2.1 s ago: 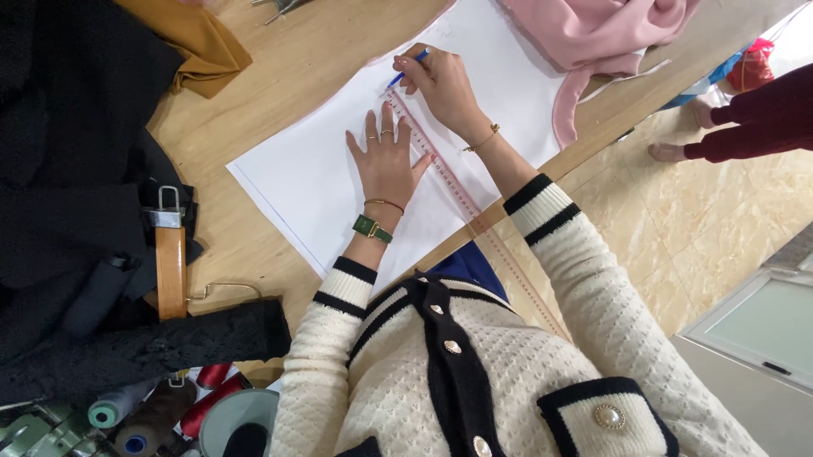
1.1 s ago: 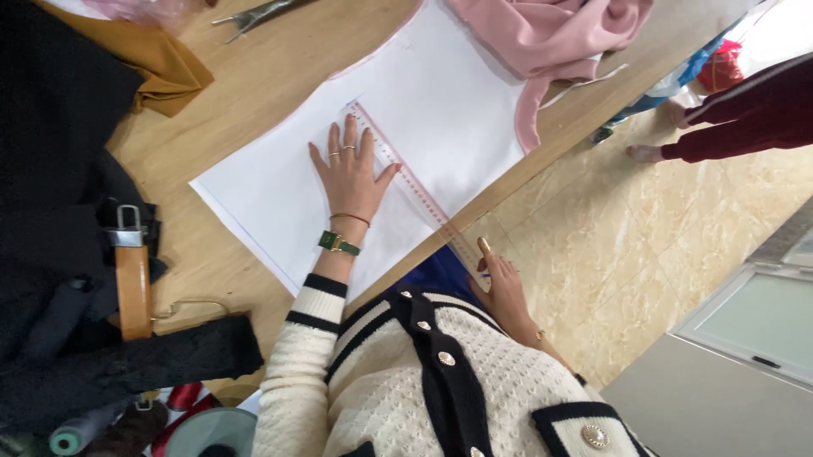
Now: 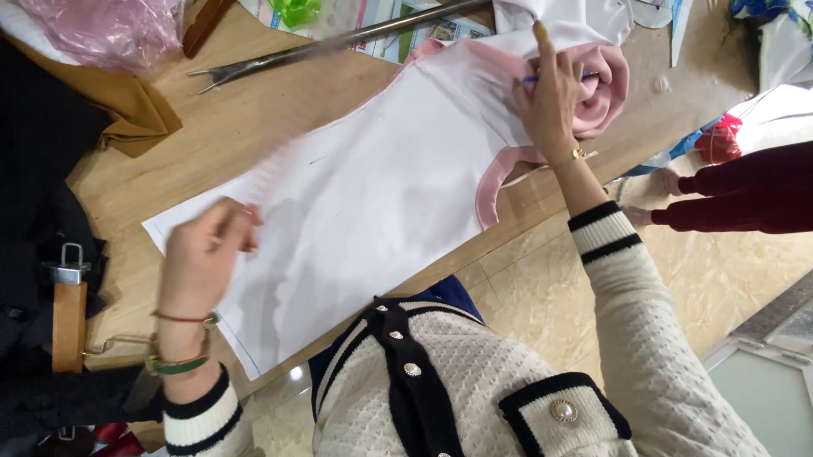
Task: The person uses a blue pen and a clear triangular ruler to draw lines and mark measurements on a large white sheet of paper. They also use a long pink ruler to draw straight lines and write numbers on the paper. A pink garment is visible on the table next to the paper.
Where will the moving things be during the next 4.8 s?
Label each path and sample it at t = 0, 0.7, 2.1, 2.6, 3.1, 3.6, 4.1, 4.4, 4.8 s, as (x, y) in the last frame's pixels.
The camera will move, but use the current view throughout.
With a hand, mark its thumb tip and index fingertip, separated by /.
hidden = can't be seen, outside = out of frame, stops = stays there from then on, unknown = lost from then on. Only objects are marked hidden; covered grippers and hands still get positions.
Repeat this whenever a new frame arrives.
blue pen: (539, 79) (569, 124) (553, 164) (553, 173) (550, 198) (480, 190) (459, 184) (471, 177) (483, 171)
long pink ruler: (258, 188) (292, 214) (338, 234) (362, 213) (372, 215) stops
left hand: (249, 213)/(260, 227) (357, 202)/(318, 204) (362, 230)/(352, 205) (407, 204)/(413, 179) (411, 203)/(415, 179) (420, 231)/(413, 204) stops
right hand: (525, 79)/(542, 27) (544, 110)/(594, 78) (535, 151)/(586, 126) (532, 157)/(586, 131) (574, 189)/(561, 161) (490, 184)/(472, 179) (503, 170)/(465, 175) (478, 171)/(473, 173) (492, 167)/(481, 164)

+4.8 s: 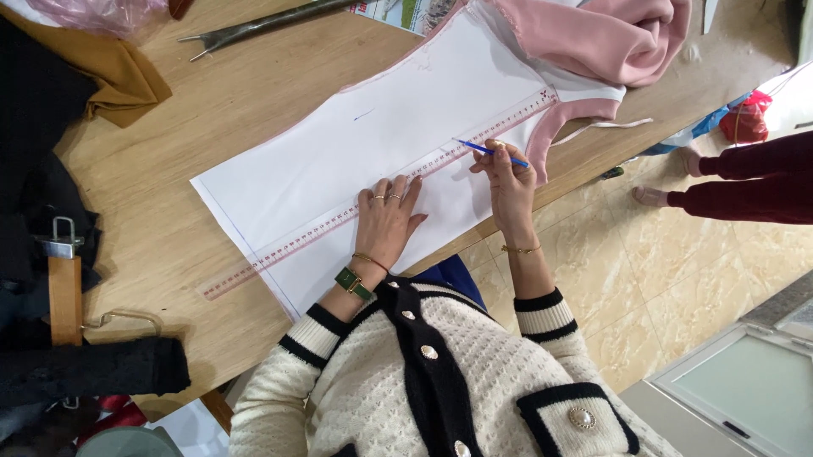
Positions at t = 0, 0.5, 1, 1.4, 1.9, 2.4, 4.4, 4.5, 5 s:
blue pen: (490, 152) (480, 165) (480, 166) (479, 169) (465, 167) (466, 167) hidden outside outside
long pink ruler: (379, 194) (379, 193) (379, 193) (379, 194) (379, 193) (381, 193) (224, 180) (216, 185) (231, 188)
clear triangular ruler: hidden hidden hidden hidden hidden hidden hidden outside (519, 11)
left hand: (425, 213)/(419, 181) (425, 213)/(419, 181) (424, 214)/(419, 180) (424, 215)/(418, 181) (422, 216)/(418, 181) (422, 216)/(417, 181) (217, 176)/(197, 179) (219, 182)/(194, 176) (293, 202)/(275, 185)
right hand: (500, 148)/(488, 144) (495, 157)/(477, 157) (489, 158)/(474, 156) (473, 164)/(471, 164) (462, 163)/(457, 165) (454, 166)/(455, 169) unknown

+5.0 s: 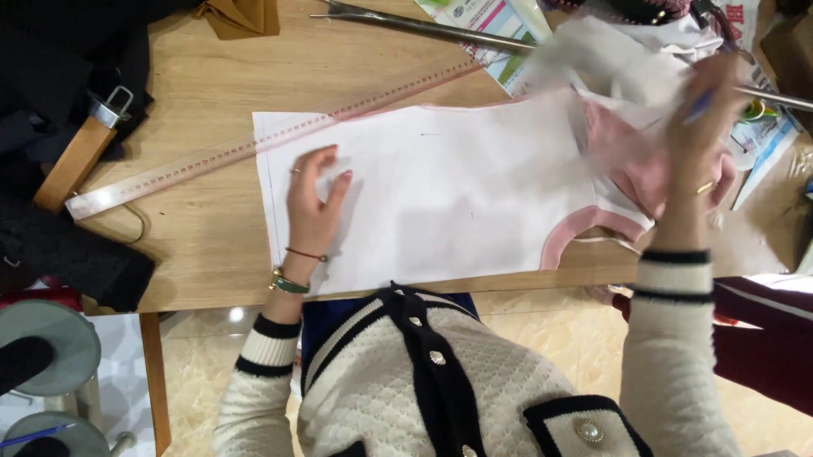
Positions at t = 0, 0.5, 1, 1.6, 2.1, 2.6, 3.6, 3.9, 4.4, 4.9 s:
blue pen: (699, 104) (468, 162) (440, 165) (439, 166) (437, 166) (442, 165) (513, 249) (498, 247) (468, 270) (474, 279)
clear triangular ruler: (603, 114) (482, 223) (482, 223) (482, 223) (482, 223) (482, 223) (478, 209) (448, 203) (429, 207) (430, 206)
left hand: (345, 172)/(336, 150) (373, 226)/(371, 210) (354, 221)/(353, 210) (353, 221)/(353, 209) (353, 221)/(353, 209) (353, 221)/(353, 209) (438, 239)/(431, 196) (413, 236)/(397, 208) (386, 244)/(367, 223) (388, 253)/(379, 212)
right hand: (690, 77)/(685, 71) (464, 149)/(449, 143) (435, 148)/(434, 158) (431, 147)/(432, 159) (430, 149)/(431, 161) (436, 146)/(435, 158) (505, 232)/(515, 221) (491, 226)/(495, 215) (453, 259)/(440, 237) (462, 269)/(448, 244)

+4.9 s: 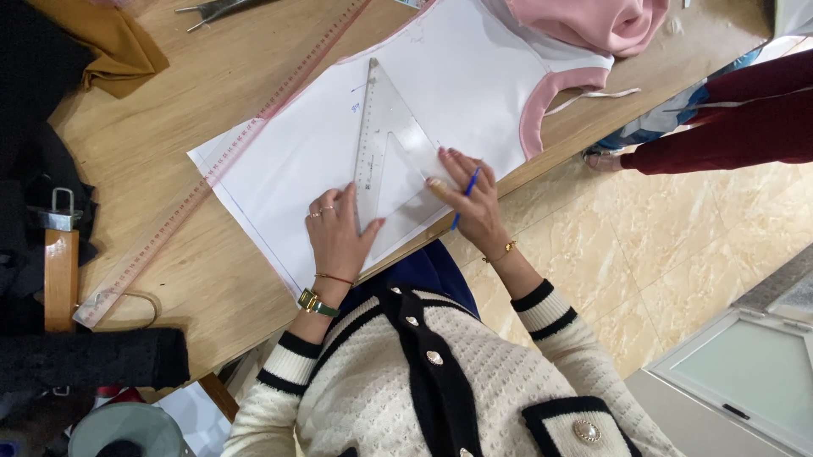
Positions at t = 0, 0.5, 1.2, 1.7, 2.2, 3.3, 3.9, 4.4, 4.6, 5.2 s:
blue pen: (465, 198) (504, 213) (498, 217) (498, 218) (499, 215) (436, 55) (421, 55) (523, 212) (542, 211) (441, 150)
clear triangular ruler: (394, 155) (403, 162) (406, 159) (407, 159) (407, 165) (409, 166) (408, 161) (408, 162) (407, 163) (401, 164)
left hand: (382, 220)/(354, 187) (402, 240)/(369, 183) (397, 240)/(373, 180) (396, 241)/(373, 180) (398, 240)/(374, 181) (425, 160)/(402, 136) (432, 160)/(403, 107) (434, 157)/(404, 106) (423, 154)/(398, 116) (394, 184)/(363, 176)
right hand: (450, 194)/(425, 179) (495, 198)/(490, 176) (492, 203)/(483, 183) (493, 205)/(482, 187) (493, 203)/(481, 189) (436, 40)/(423, 52) (415, 44)/(410, 61) (514, 204)/(504, 211) (527, 198)/(515, 189) (416, 166)/(436, 121)

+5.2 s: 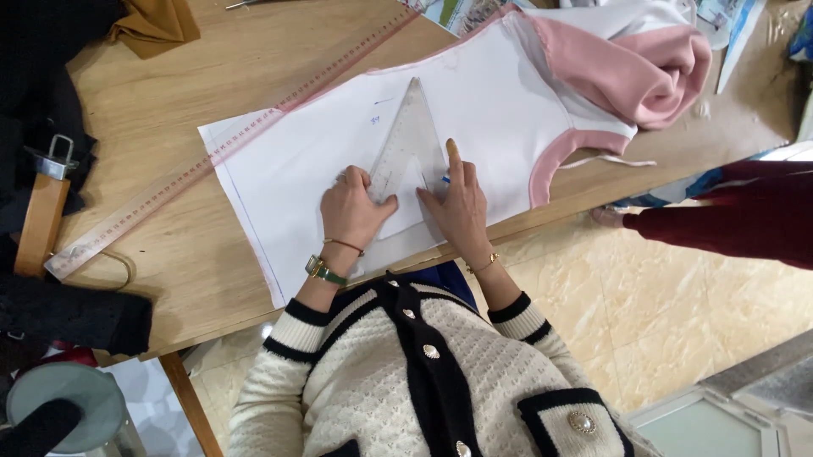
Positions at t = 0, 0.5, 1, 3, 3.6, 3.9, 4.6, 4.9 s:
blue pen: (448, 179) (529, 172) (546, 245) (607, 176) (488, 316) (493, 321) (444, 190) (398, 130)
long pink ruler: (241, 136) (241, 136) (255, 121) (180, 165) (457, 246) (464, 257) (351, 224) (351, 220)
clear triangular ruler: (406, 184) (479, 172) (507, 230) (598, 7) stops
left hand: (396, 200)/(366, 186) (372, 166)/(359, 152) (272, 139)/(247, 121) outside/(50, 129) (423, 229)/(423, 215) (426, 180)/(426, 152) (379, 246)/(372, 218) (380, 242)/(371, 215)
right hand: (421, 189)/(451, 150) (497, 172)/(556, 126) (518, 234)/(582, 212) (569, 154)/(612, 114) (474, 292)/(510, 275) (482, 297)/(517, 281) (501, 176)/(437, 181) (395, 113)/(382, 127)

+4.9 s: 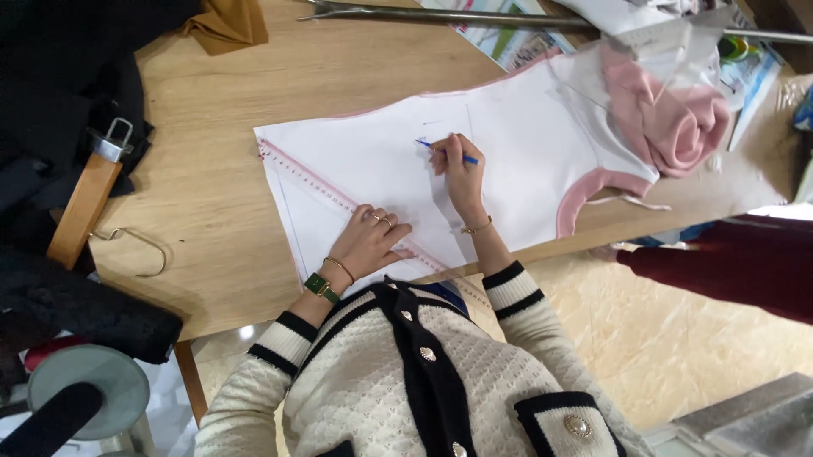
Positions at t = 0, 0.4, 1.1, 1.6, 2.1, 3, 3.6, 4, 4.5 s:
blue pen: (447, 151) (450, 145) (450, 154) (454, 153) (467, 157) (453, 154) (452, 159) (453, 157) (460, 162)
right hand: (447, 135)/(432, 146) (448, 139)/(439, 137) (456, 144)/(458, 131) (462, 143)/(466, 129) (482, 149)/(462, 133) (464, 146)/(452, 138) (460, 149)/(449, 140) (461, 148)/(454, 138) (470, 152)/(462, 141)

